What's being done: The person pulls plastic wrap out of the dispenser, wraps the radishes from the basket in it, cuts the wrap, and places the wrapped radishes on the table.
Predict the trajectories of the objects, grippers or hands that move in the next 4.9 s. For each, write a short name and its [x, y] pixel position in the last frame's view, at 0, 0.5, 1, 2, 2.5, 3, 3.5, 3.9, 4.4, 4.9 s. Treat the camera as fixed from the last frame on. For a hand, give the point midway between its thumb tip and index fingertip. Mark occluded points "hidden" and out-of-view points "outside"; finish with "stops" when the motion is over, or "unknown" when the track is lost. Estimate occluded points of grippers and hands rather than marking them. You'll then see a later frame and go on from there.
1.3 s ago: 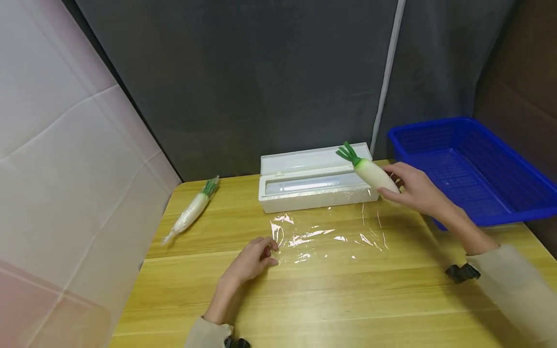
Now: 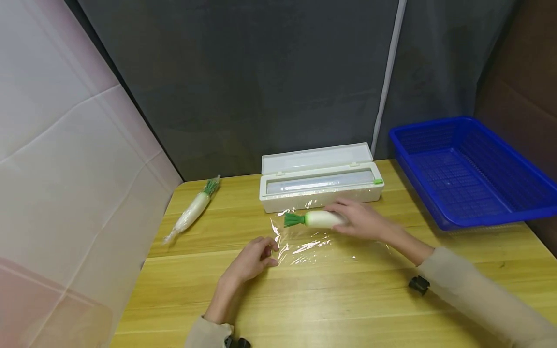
white radish with green top: [322, 219] [319, 227] [321, 227] [321, 230] stops
right hand: [315, 219] [311, 226] [312, 226] [312, 231] [315, 230] [320, 230] [319, 229] [321, 227] [336, 226] [355, 235]

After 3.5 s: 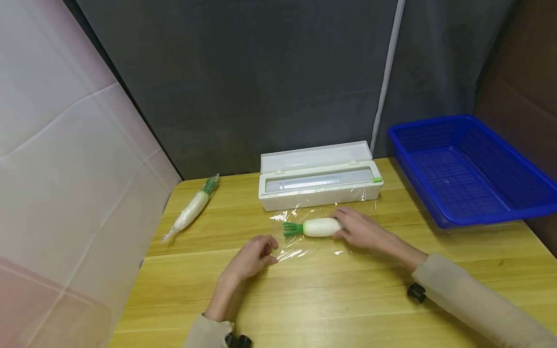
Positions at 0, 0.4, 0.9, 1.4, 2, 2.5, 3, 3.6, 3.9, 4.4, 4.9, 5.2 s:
clear plastic wrap sheet: [326, 238] [326, 237] [325, 237] [325, 237] [325, 236] [325, 235] [326, 232] [326, 228] [326, 226] [327, 223] stops
left hand: [266, 253] [266, 252] [265, 252] [267, 255] [265, 260] [264, 260] [263, 253] [263, 248] [262, 245] [262, 238] [261, 232] [263, 228]
right hand: [318, 228] [320, 226] [335, 225] [354, 234] [365, 249] [366, 244] [366, 237] [367, 231] [368, 228] [367, 221] [367, 216] [365, 213]

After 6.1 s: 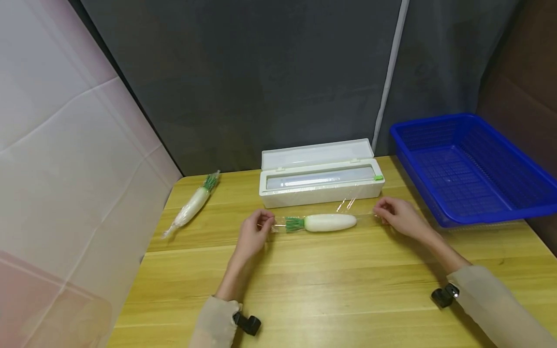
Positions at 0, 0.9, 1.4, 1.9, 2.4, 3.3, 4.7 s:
left hand: [262, 218] [262, 214] [263, 215] [265, 219] [267, 220] [265, 220] [271, 204]
right hand: [361, 210] [360, 208] [357, 210] [357, 212] [357, 213] [357, 212] [366, 178]

